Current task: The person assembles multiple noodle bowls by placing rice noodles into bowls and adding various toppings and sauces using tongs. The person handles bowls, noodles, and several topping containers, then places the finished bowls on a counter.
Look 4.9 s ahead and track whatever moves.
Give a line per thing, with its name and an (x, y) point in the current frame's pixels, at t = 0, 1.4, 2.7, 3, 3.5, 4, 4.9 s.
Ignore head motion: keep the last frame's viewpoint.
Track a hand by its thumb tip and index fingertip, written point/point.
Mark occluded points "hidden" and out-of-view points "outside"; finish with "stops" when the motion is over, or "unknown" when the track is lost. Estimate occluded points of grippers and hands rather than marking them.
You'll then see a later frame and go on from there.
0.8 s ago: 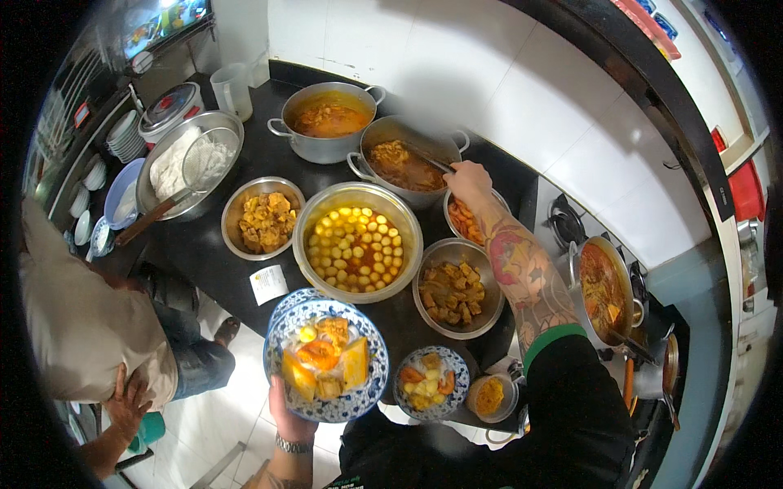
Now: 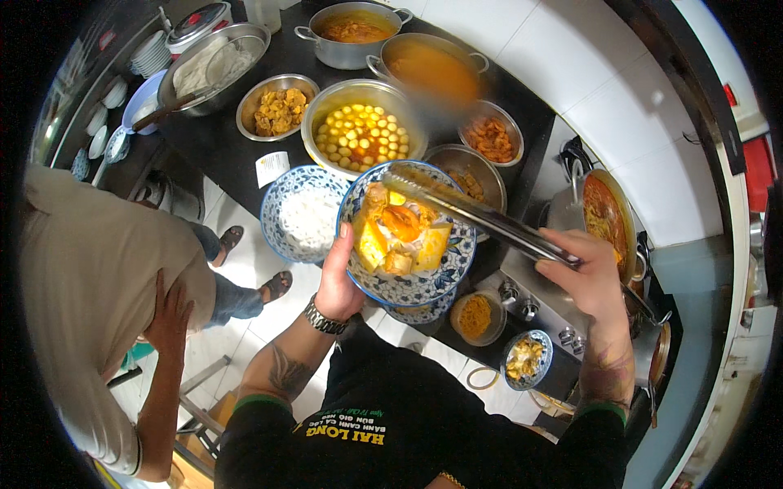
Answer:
metal tongs: (480, 216) (629, 427) (610, 375) (583, 373) (580, 368) (566, 348) (438, 243)
right hand: (541, 270)/(541, 236) (604, 461)/(609, 446) (587, 415)/(587, 400) (571, 418)/(579, 401) (570, 412)/(578, 395) (559, 394)/(563, 373) (449, 319)/(457, 289)

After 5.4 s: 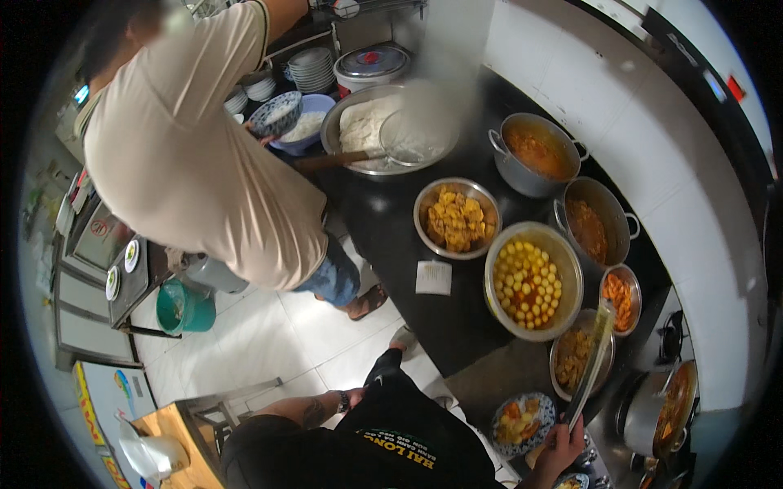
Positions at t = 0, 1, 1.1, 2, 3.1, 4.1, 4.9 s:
metal tongs: (591, 366) (592, 311) (591, 314) (589, 326) (585, 317) (637, 389) outside
left hand: (378, 394)/(377, 404) (386, 361)/(385, 370) (385, 362)/(384, 371) (382, 368)/(382, 373) (384, 357)/(386, 362) (405, 309)/(398, 324) (480, 441)/(497, 421)
right hand: (563, 422)/(574, 407) (565, 375)/(579, 360) (564, 378)/(579, 365) (558, 392)/(573, 377) (556, 383)/(570, 365) (578, 453)/(598, 446) outside

